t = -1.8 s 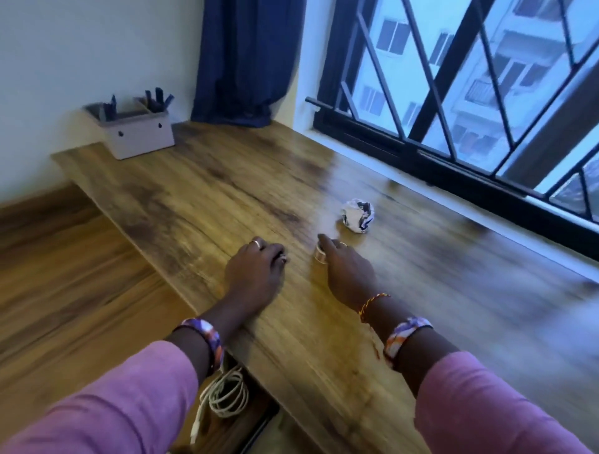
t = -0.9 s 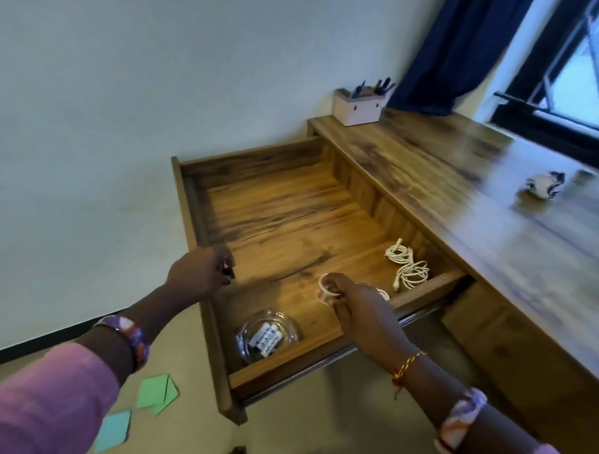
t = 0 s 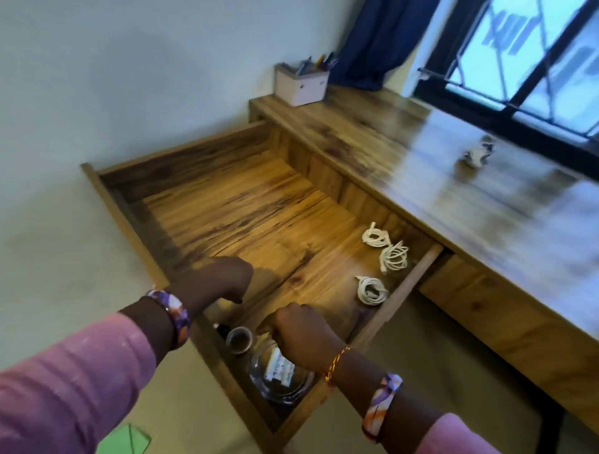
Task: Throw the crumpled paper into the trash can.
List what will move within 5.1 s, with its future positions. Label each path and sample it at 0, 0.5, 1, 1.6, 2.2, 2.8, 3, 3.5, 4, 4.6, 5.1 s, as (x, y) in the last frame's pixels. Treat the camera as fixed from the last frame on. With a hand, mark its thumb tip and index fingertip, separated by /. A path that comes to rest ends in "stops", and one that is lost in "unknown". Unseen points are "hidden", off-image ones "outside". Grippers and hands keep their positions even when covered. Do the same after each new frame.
wooden drawer: (257, 248) (257, 248) (257, 248) (257, 248) (257, 248) (257, 248) (259, 247) (282, 223) (305, 199) (303, 188) hidden
left hand: (241, 298)/(238, 286) (587, 332)/(573, 321) outside outside (457, 302)/(470, 300) (178, 321)/(203, 312) (187, 309)/(231, 296) (262, 259)/(290, 252) (337, 209)/(359, 161) (354, 196)/(358, 176) (471, 162)/(474, 137)
right hand: (277, 327)/(264, 322) outside/(576, 341) outside outside (551, 346)/(547, 307) (230, 346)/(250, 335) (194, 361)/(223, 340) (279, 296)/(294, 292) (368, 223)/(384, 179) (376, 191)/(373, 193) (475, 200)/(476, 200)

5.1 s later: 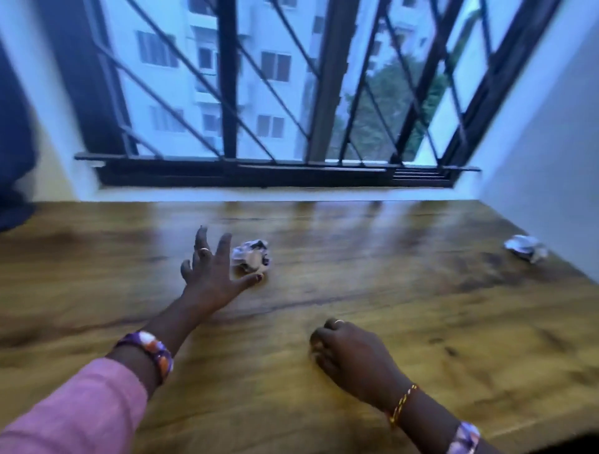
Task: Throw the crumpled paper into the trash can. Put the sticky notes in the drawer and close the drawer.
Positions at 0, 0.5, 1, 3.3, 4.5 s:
crumpled paper ball: (252, 256) (365, 268) (366, 265) hidden hidden
crumpled paper ball: (526, 248) (526, 248) (491, 245) hidden hidden
left hand: (258, 278)/(233, 237) (371, 269)/(362, 275) (373, 268)/(371, 274) unknown
right hand: (312, 351)/(309, 340) (471, 291)/(466, 274) (496, 249)/(486, 236) unknown

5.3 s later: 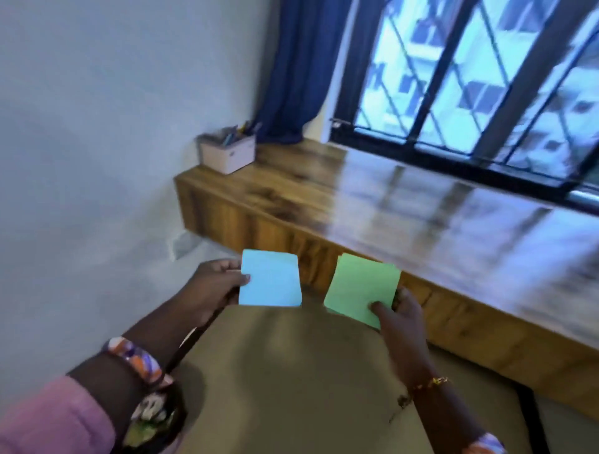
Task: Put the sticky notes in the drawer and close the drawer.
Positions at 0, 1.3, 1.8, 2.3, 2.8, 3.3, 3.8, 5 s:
wooden drawer: (276, 245) (269, 265) (242, 305) (216, 331) (206, 337) (235, 331) stops
blue sticky notes: (271, 278) (330, 197) (330, 197) (330, 197) (330, 197) (330, 197) (330, 197) (338, 227)
green sticky notes: (362, 289) (369, 222) (369, 222) (369, 222) (369, 222) (369, 222) (369, 222) (395, 247)
left hand: (250, 281)/(255, 273) (250, 291)/(253, 300) (295, 397)/(282, 378) outside outside outside (412, 336)/(401, 338) (320, 216)/(321, 218)
right hand: (371, 308)/(371, 287) (360, 303)/(363, 301) (319, 424)/(326, 436) outside outside outside (457, 337)/(445, 342) (402, 257)/(404, 250)

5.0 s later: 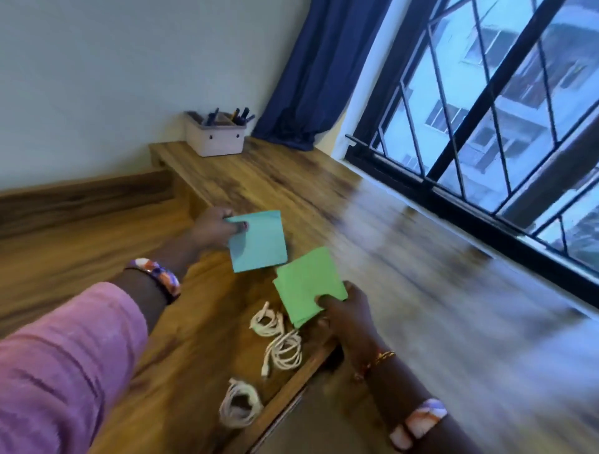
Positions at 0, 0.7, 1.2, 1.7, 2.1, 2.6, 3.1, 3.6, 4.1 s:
wooden drawer: (140, 300) (140, 300) (140, 300) (140, 300) (140, 300) (103, 314) (171, 274) (224, 258) (220, 259)
blue sticky notes: (257, 241) outside outside outside outside outside outside outside hidden
green sticky notes: (310, 285) (3, 436) outside outside outside outside outside outside hidden
left hand: (247, 223)/(243, 224) outside outside/(17, 298) outside/(22, 307) outside outside (85, 402)/(139, 367) (232, 315)/(263, 268) (261, 291)/(282, 269)
right hand: (317, 301)/(322, 293) (63, 430)/(68, 399) (11, 410)/(43, 383) (30, 409)/(56, 372) outside outside outside/(106, 414) (250, 351)/(291, 289) (296, 304)/(296, 293)

